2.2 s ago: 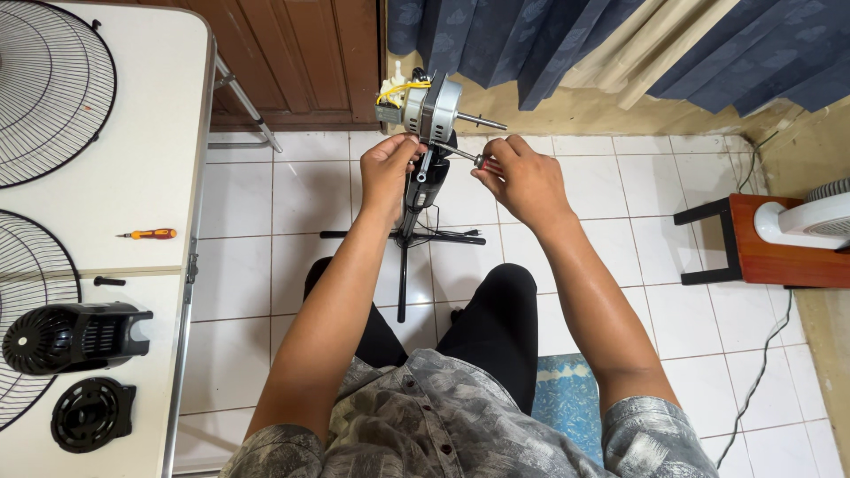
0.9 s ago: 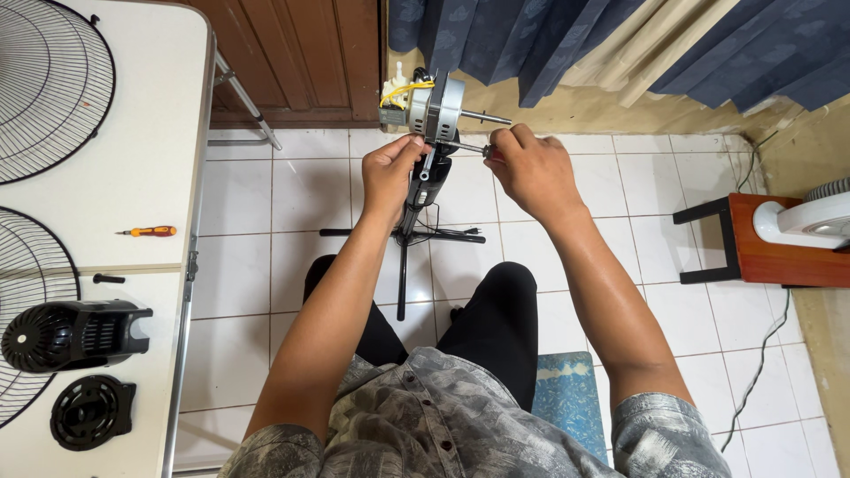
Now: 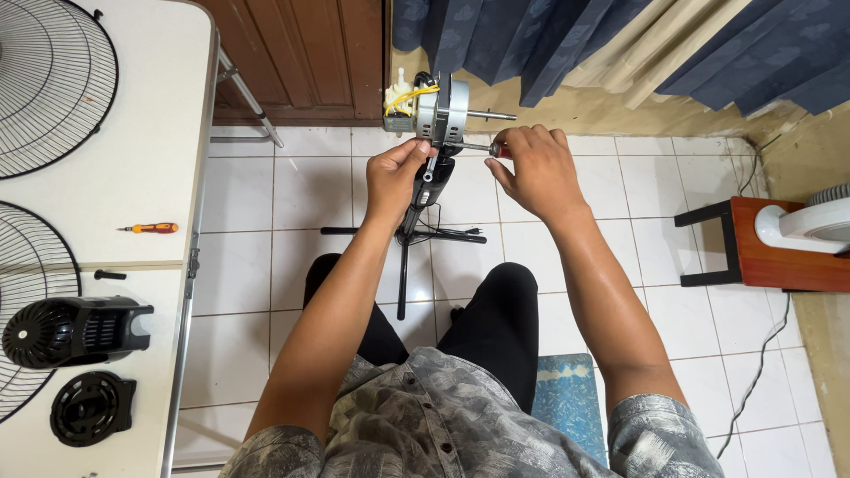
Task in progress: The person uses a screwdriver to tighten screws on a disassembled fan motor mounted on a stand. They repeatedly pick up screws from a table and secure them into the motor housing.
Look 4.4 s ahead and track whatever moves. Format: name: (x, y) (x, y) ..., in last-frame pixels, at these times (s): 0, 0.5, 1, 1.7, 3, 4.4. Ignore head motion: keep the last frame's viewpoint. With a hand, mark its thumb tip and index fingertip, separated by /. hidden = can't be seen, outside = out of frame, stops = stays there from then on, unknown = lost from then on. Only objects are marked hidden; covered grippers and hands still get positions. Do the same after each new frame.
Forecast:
red and white flag-pattern screwdriver: (498, 150) (491, 154) (482, 159) (477, 166) (468, 196) (378, 276)
silver fan motor with yellow wires: (438, 108) (432, 110) (428, 109) (434, 102) (442, 91) (447, 169)
left hand: (426, 145)/(433, 143) (421, 144)/(427, 141) (413, 140)/(418, 141) (410, 132)/(407, 134) (415, 134)/(411, 131) (324, 265)/(332, 258)
right hand: (488, 163)/(501, 145) (484, 164)/(495, 149) (476, 170)/(482, 153) (468, 175)/(478, 163) (456, 201)/(464, 188) (361, 283)/(361, 272)

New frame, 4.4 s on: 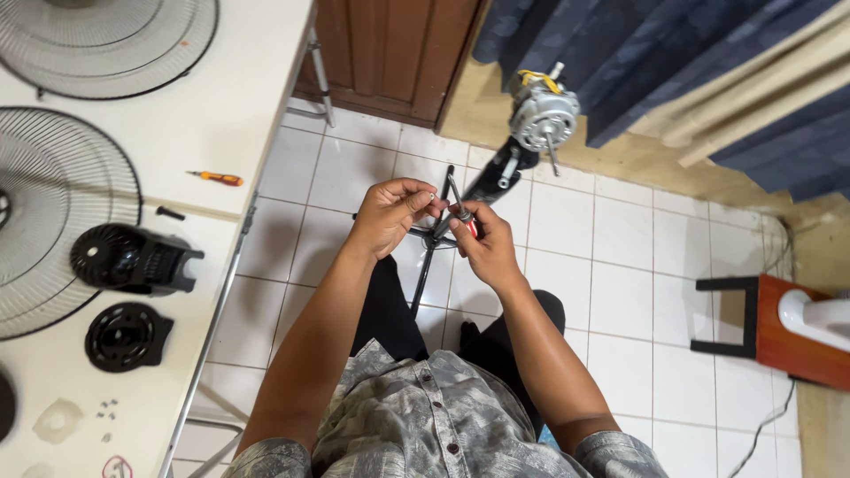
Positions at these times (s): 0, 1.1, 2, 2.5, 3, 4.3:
red and white flag-pattern screwdriver: (466, 219) (132, 302) (22, 360) (7, 379) (5, 369) (315, 211)
long silver screw: (436, 199) (72, 303) outside outside outside hidden
left hand: (424, 196)/(432, 192) (73, 314)/(69, 307) outside outside outside (213, 206)/(206, 195)
right hand: (451, 221)/(451, 214) (126, 318)/(122, 302) (21, 377)/(23, 363) (9, 396)/(11, 384) (10, 386)/(9, 374) (303, 222)/(307, 204)

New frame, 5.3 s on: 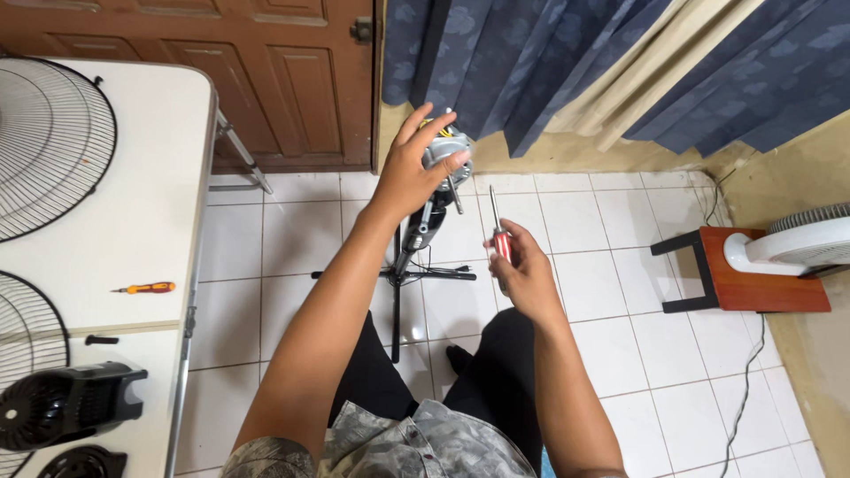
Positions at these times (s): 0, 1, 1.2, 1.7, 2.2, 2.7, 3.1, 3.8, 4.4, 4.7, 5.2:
red and white flag-pattern screwdriver: (501, 236) (469, 198) (465, 198) (461, 197) (459, 198) (457, 203) (460, 202) (460, 202) (466, 191) stops
silver fan motor with yellow wires: (446, 153) (439, 133) (436, 133) (436, 133) (436, 134) (436, 139) (440, 137) (438, 136) stops
left hand: (465, 158)/(452, 118) (449, 132)/(446, 111) (449, 131)/(445, 109) (448, 129)/(444, 108) (449, 131)/(445, 110) (449, 137)/(442, 115) (453, 138)/(446, 113) (452, 138)/(443, 113) (449, 136)/(439, 109) (446, 140)/(438, 111) (442, 140)/(435, 108)
right hand: (492, 253)/(499, 219) (470, 229)/(477, 190) (464, 228)/(472, 189) (460, 224)/(468, 189) (457, 225)/(464, 190) (457, 230)/(464, 196) (460, 229)/(467, 195) (459, 231)/(466, 197) (471, 208)/(475, 189) (468, 203)/(472, 187) (471, 206)/(468, 182)

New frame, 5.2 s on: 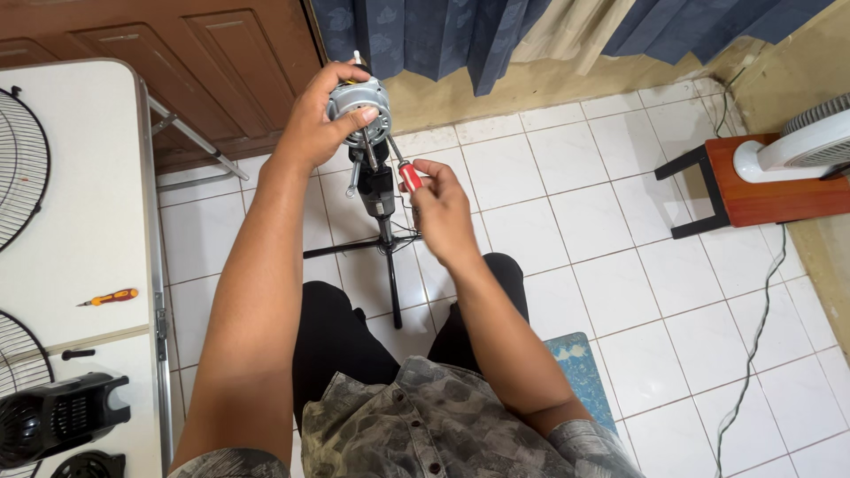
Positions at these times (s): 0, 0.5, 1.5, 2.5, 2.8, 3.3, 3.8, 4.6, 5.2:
red and white flag-pattern screwdriver: (406, 170) (395, 170) (380, 184) (392, 179) (386, 178) (376, 183) (377, 176) (375, 184) (365, 192)
silver fan motor with yellow wires: (359, 110) (351, 109) (352, 113) (364, 107) (369, 100) (369, 100) (369, 100) (380, 115) (407, 122)
left hand: (375, 114)/(364, 79) (362, 120)/(367, 80) (360, 100)/(363, 82) (387, 144)/(366, 88) (349, 138)/(328, 112) (394, 206)/(339, 135) (376, 210)/(354, 186) (368, 210)/(357, 192) (348, 210)/(343, 199)
right hand: (415, 187)/(414, 161) (385, 205)/(391, 173) (383, 187)/(376, 163) (390, 182)/(385, 167) (385, 176)/(383, 165) (382, 168)/(381, 163) (420, 99)/(417, 78) (402, 100)/(412, 57) (425, 110)/(444, 103)

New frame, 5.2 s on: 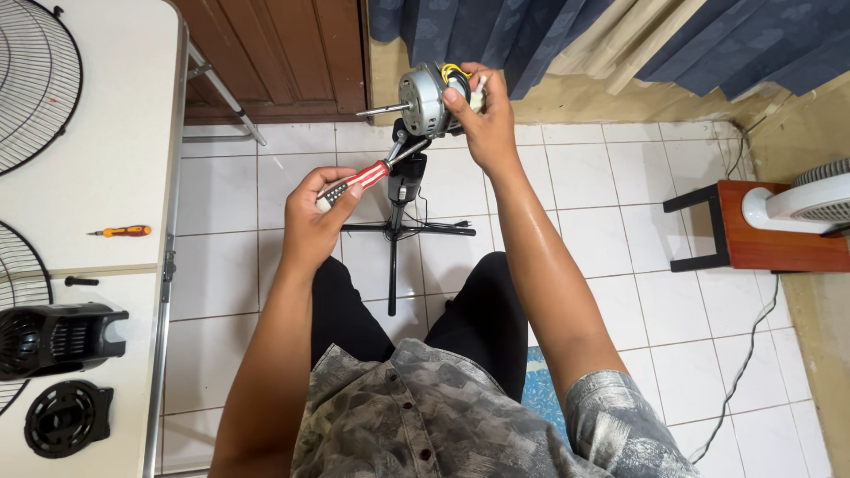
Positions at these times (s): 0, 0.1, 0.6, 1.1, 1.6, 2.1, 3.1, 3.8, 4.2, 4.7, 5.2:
red and white flag-pattern screwdriver: (377, 170) (378, 167) (379, 165) (377, 165) (366, 154) (354, 144) (354, 137) (357, 139) stops
left hand: (359, 187)/(354, 175) (358, 180)/(356, 172) (360, 174)/(358, 167) (362, 176)/(357, 168) (344, 174)/(327, 155) (323, 142)/(314, 142) (317, 138)/(308, 129) (324, 142)/(313, 133) (324, 143)/(312, 134) (325, 142)/(313, 134) (317, 158)/(303, 124)
right hand: (446, 89)/(466, 85) (456, 94)/(472, 89) (458, 97)/(471, 91) (457, 96)/(470, 90) (476, 115)/(493, 87) (450, 115)/(455, 126) (446, 118)/(450, 109) (440, 120)/(447, 119) (441, 121)/(448, 121) (440, 120)/(436, 128) (441, 126)/(440, 132)

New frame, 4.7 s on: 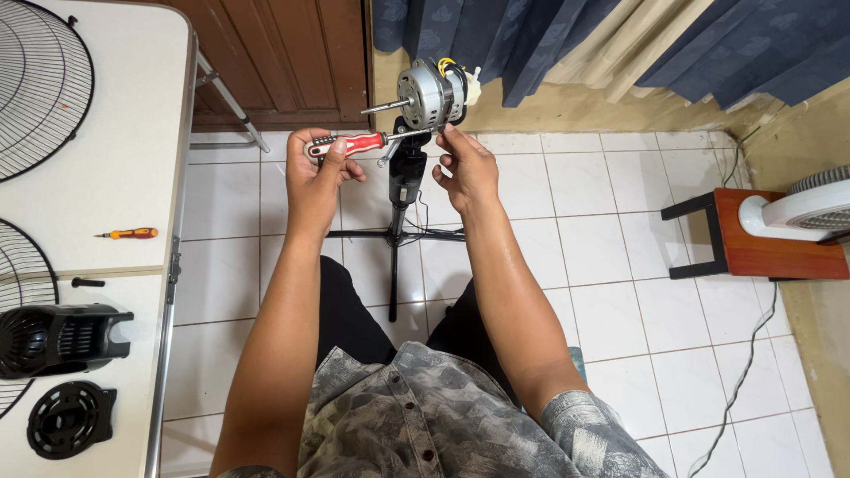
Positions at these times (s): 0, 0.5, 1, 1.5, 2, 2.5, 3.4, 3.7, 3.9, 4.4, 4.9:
red and white flag-pattern screwdriver: (371, 141) (373, 142) (371, 144) (374, 147) (379, 155) (403, 162) (391, 161) (386, 164) (382, 156) (369, 146) (363, 151)
left hand: (339, 142)/(328, 135) (332, 156)/(319, 124) (326, 150)/(314, 128) (345, 160)/(320, 135) (359, 167)/(336, 153) (394, 191)/(367, 170) (379, 184)/(359, 168) (358, 160)/(354, 178) (359, 168)/(325, 149) (338, 140)/(324, 142) (321, 145)/(320, 152)
right hand: (449, 126)/(445, 134) (450, 132)/(449, 138) (448, 135)/(446, 137) (450, 134)/(446, 138) (451, 135)/(448, 137) (467, 130)/(464, 136) (454, 129)/(452, 134) (453, 132)/(452, 134) (454, 133)/(451, 135) (447, 134)/(443, 135) (447, 132)/(438, 138)

